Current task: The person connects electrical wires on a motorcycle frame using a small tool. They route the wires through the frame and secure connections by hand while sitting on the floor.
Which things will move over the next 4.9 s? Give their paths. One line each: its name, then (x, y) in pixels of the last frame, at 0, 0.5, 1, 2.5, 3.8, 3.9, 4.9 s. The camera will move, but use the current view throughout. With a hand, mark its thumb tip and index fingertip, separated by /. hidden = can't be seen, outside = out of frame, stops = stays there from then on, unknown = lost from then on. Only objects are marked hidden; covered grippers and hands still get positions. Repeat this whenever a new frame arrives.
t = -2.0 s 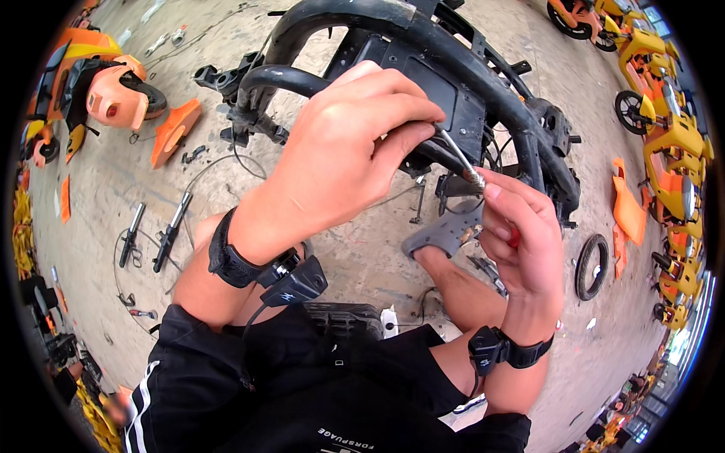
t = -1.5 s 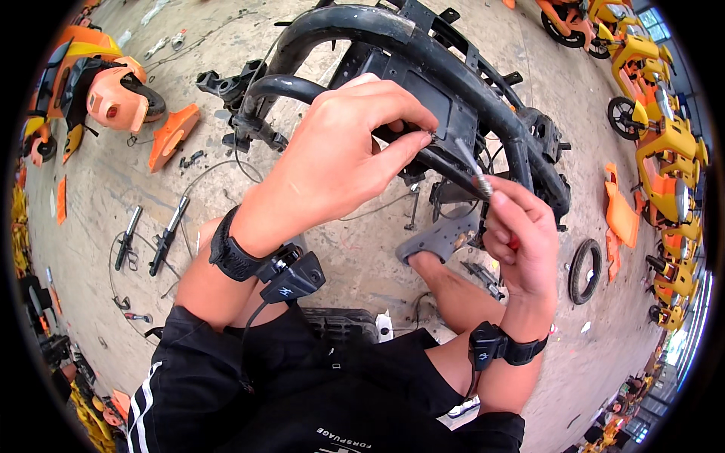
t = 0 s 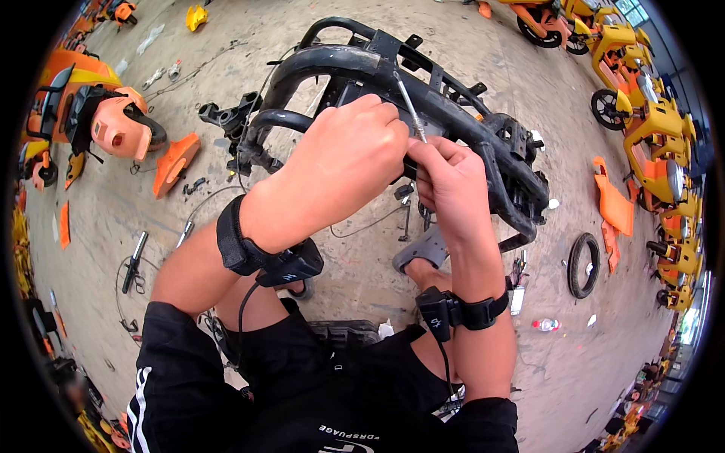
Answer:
black cable with red wire ends: (406, 147) (394, 152) (391, 156) (398, 158) (394, 164) stops
left hand: (385, 152)/(386, 144) (378, 150)/(384, 145) (372, 148)/(387, 139) (385, 147)/(389, 141) (380, 160)/(388, 147) (378, 161)/(387, 146) (386, 169)/(389, 143)
right hand: (410, 141)/(402, 152) (406, 147)/(401, 154) (403, 155)/(405, 155) (405, 160)/(416, 137) (398, 161)/(420, 128) (397, 160)/(420, 127) (399, 159)/(434, 129)

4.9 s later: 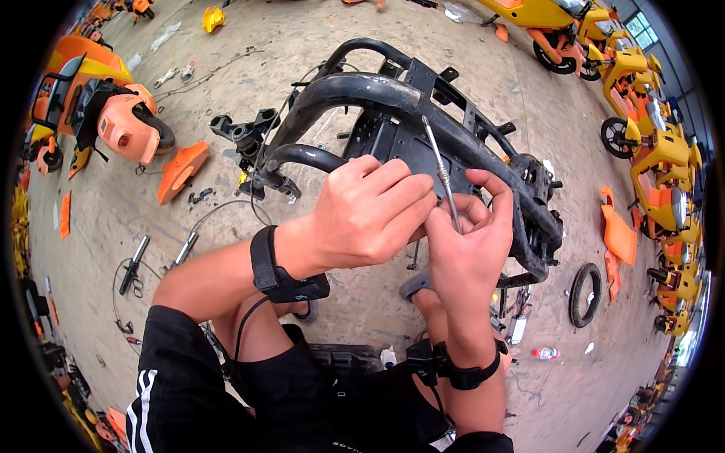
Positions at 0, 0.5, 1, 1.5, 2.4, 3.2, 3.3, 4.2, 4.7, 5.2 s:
metal screwdriver with red handle: (444, 177) (454, 195) (484, 219) (453, 209) (442, 208) (441, 216) (444, 213) (457, 226) (459, 254) (425, 222)
black cable with red wire ends: (431, 215) (416, 211) (416, 205) (406, 202) (412, 205) (410, 202) (412, 200) (422, 203) (418, 205) (414, 209)
left hand: (417, 217)/(424, 192) (375, 202)/(387, 193) (398, 232)/(394, 209) (385, 223)/(385, 208) (396, 209)/(405, 199) (397, 205)/(403, 194) (395, 205)/(403, 194) (405, 205)/(412, 195) (405, 212)/(413, 196) (410, 221)/(418, 203)
right hand: (431, 207)/(468, 176) (458, 209)/(460, 181) (457, 213)/(451, 205) (436, 206)/(427, 206) (447, 195)/(422, 211) (426, 208)/(404, 224) (428, 207)/(405, 224) (436, 206)/(415, 226) (429, 221)/(428, 217) (429, 217)/(442, 212)

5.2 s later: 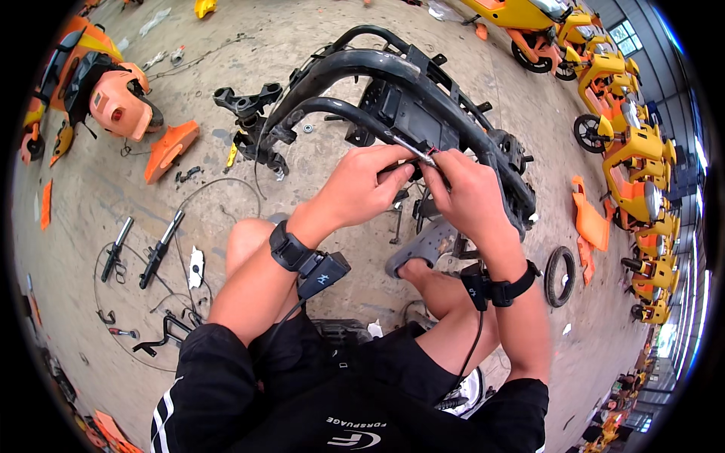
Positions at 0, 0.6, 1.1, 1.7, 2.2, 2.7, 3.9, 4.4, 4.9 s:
metal screwdriver with red handle: (428, 160) (430, 169) (376, 239) (329, 297) stops
left hand: (410, 171)/(416, 157) (404, 167)/(411, 155) (395, 172)/(400, 156) (397, 165)/(416, 152) (388, 165)/(417, 152) (391, 165)/(415, 152) (382, 170)/(413, 153) (388, 162)/(413, 146) (398, 154)/(419, 143)
right hand: (426, 168)/(436, 164) (427, 183)/(436, 183) (354, 282)/(360, 285) (425, 183)/(450, 194) (416, 179)/(450, 188) (446, 165)/(451, 158) (422, 172)/(444, 169) (421, 165)/(438, 178) (418, 164)/(435, 183)

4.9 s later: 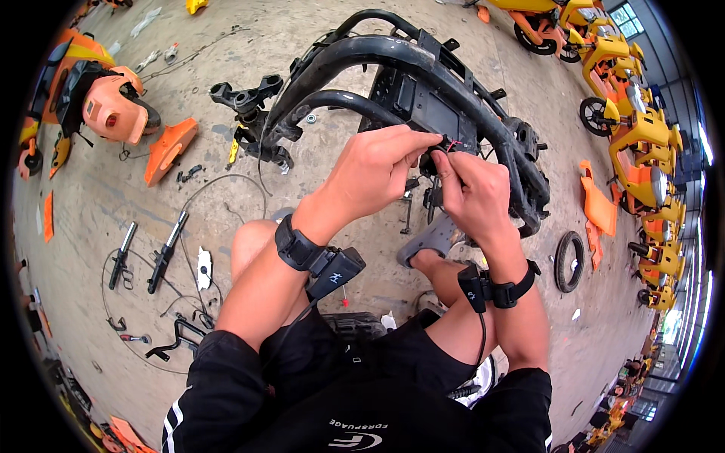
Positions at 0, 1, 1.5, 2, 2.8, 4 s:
left hand: (414, 148)/(437, 137) (404, 150)/(428, 139) (405, 154)/(433, 144) (409, 153)/(435, 145) (413, 153)/(434, 145) (432, 168)/(440, 156)
right hand: (436, 158)/(454, 178) (386, 219)/(399, 223) (436, 163)/(465, 157) (433, 160)/(447, 166) (441, 162)/(447, 162) (468, 160)/(458, 147)

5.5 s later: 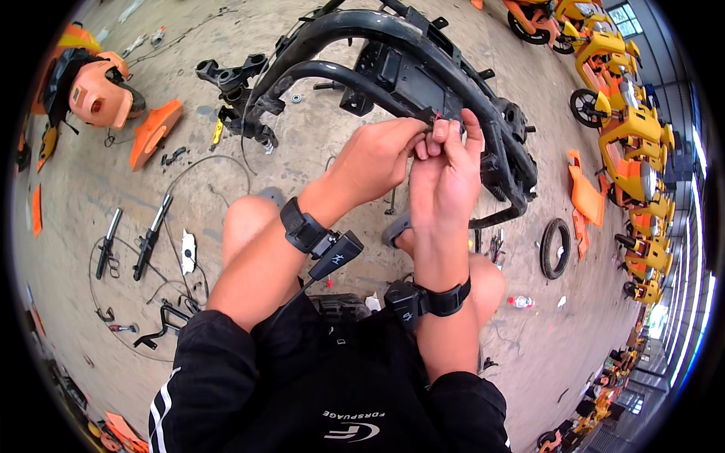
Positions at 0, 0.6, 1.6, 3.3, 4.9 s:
black cable with red wire ends: (428, 128) (426, 131) (392, 110) (434, 132) (421, 124)
left hand: (413, 140)/(423, 130) (413, 137)/(422, 128) (373, 116)/(377, 100) (418, 139)/(424, 129) (408, 127)/(432, 102)
right hand: (455, 124)/(465, 110) (450, 131)/(458, 118) (418, 111)/(413, 106) unknown

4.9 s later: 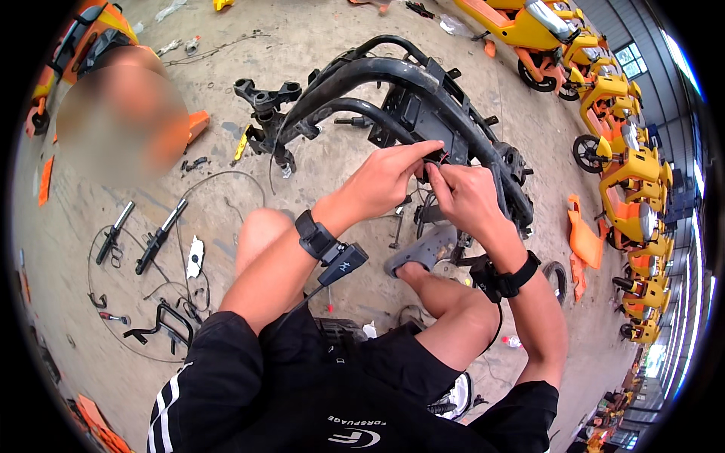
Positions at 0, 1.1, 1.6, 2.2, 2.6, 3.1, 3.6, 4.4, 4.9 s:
black cable with red wire ends: (431, 160) (423, 169) (429, 166) (428, 170) (434, 162) (418, 153) (415, 153) (424, 151) (426, 168)
left hand: (420, 161)/(441, 142) (404, 174)/(423, 162) (412, 170)/(427, 165) (417, 172)/(425, 167) (420, 169)/(432, 168) (414, 160)/(415, 159) (407, 159)/(411, 156) (407, 170)/(417, 161) (406, 184)/(416, 176)
right hand: (429, 171)/(446, 189) (420, 179)/(443, 178) (430, 170)/(447, 182) (428, 176)/(441, 194) (434, 166)/(446, 184) (424, 149)/(432, 163) (422, 156)/(435, 171) (441, 189)/(440, 185) (452, 156)/(446, 153)

